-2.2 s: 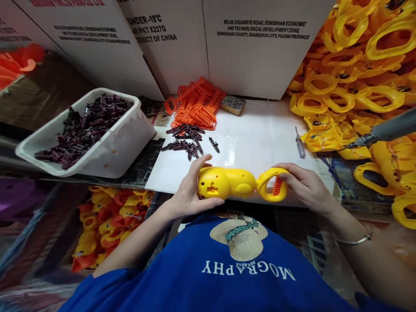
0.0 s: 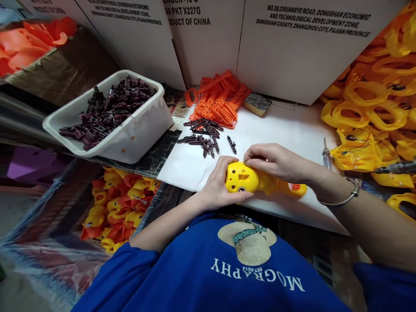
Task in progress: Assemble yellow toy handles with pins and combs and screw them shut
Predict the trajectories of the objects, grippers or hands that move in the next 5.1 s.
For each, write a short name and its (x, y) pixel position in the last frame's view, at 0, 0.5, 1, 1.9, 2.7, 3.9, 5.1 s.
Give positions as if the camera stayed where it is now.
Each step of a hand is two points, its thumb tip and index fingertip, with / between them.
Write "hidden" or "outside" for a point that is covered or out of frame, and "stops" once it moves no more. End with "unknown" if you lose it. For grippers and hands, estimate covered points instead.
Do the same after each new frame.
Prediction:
yellow duck toy with loop handle: (263, 181) (265, 178) (246, 174) (269, 179) (269, 179) (269, 180) (263, 182)
right hand: (246, 162)/(247, 168) (249, 159)/(251, 163) (231, 175)/(239, 179) (259, 105)/(253, 99) (255, 102)/(251, 105) (268, 142)/(265, 144) (281, 155)/(281, 159)

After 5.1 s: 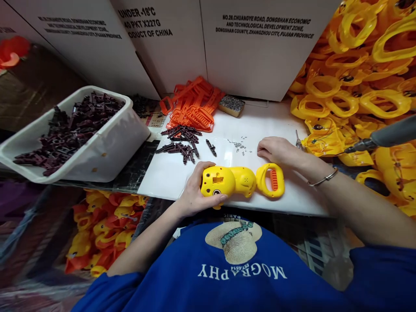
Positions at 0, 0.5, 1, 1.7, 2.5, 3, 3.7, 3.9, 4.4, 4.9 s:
yellow duck toy with loop handle: (242, 181) (240, 185) (238, 186) (238, 181) (234, 172) (234, 171) (234, 168) (234, 169) (236, 170) (226, 180)
left hand: (225, 196)/(214, 168) (225, 210)/(215, 175) (224, 210)/(214, 173) (222, 203)/(211, 171) (224, 189)/(208, 165) (224, 190)/(208, 165) (224, 198)/(212, 163) (226, 199)/(212, 163) (224, 199)/(212, 163) (210, 206)/(199, 169)
right hand: (259, 152)/(260, 156) (256, 168)/(254, 174) (246, 171)/(244, 177) (253, 150)/(250, 152) (253, 180)/(252, 184) (248, 180)/(246, 184) (222, 189)/(221, 194) (229, 187)/(229, 192) (224, 188)/(227, 194) (252, 147)/(250, 150)

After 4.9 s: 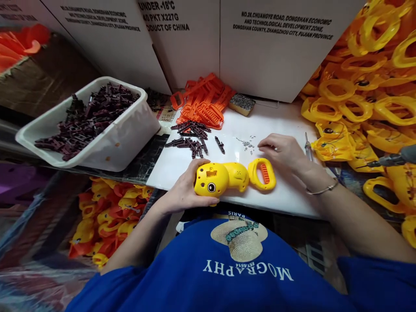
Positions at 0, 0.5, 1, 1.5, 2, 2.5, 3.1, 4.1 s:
right hand: (262, 146)/(259, 149) (260, 137)/(256, 138) (258, 139)/(256, 142) (265, 153)/(260, 161) (272, 155)/(271, 155) (271, 169)/(273, 169) (270, 170)/(275, 169) (261, 137)/(258, 137)

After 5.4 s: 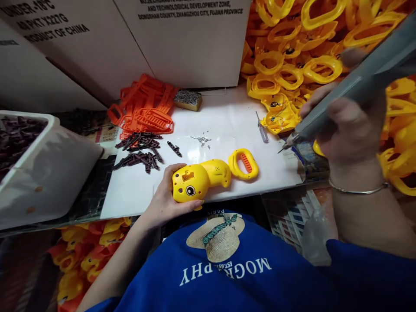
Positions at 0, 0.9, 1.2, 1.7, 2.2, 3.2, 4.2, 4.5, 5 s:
yellow duck toy with loop handle: (216, 173) (218, 172) (217, 172) (218, 172) (220, 173) stops
gray electric screwdriver: hidden (336, 95) (332, 98) (328, 99) (307, 62) (324, 79) (324, 144) (316, 153) (291, 152)
left hand: (200, 199)/(184, 168) (203, 198)/(187, 167) (202, 198)/(188, 167) (203, 198)/(188, 167) (205, 197)/(190, 167) (207, 197)/(191, 168) (208, 200)/(192, 169) (212, 199)/(195, 168) (214, 201)/(197, 169)

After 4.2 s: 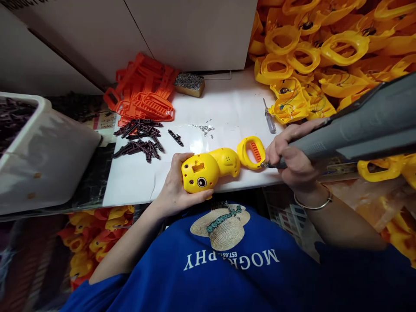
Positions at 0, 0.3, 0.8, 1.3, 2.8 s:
gray electric screwdriver: (354, 130) (359, 133) (316, 139) (314, 142) (274, 77)
right hand: (278, 147)/(294, 128) (282, 149)/(309, 111) (247, 168)/(263, 147) (242, 163)/(257, 144) (223, 113)/(241, 86)

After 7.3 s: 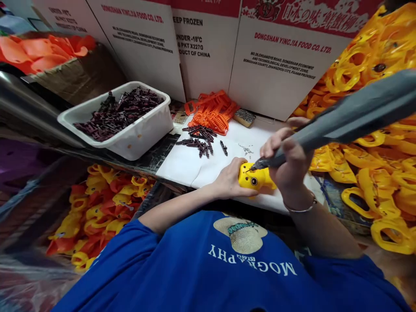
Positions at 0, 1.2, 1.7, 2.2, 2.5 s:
yellow duck toy with loop handle: (265, 178) (275, 179) (278, 176) (286, 168) (271, 168)
gray electric screwdriver: (341, 120) (409, 138) stops
left hand: (258, 193)/(247, 165) (263, 168)/(256, 171) (265, 164)/(254, 167) (268, 160)/(255, 163) (244, 150)/(246, 158)
right hand: (282, 141)/(295, 125) (263, 185)/(262, 176) (262, 181)/(260, 172) (263, 179)/(261, 175) (292, 185)/(312, 161)

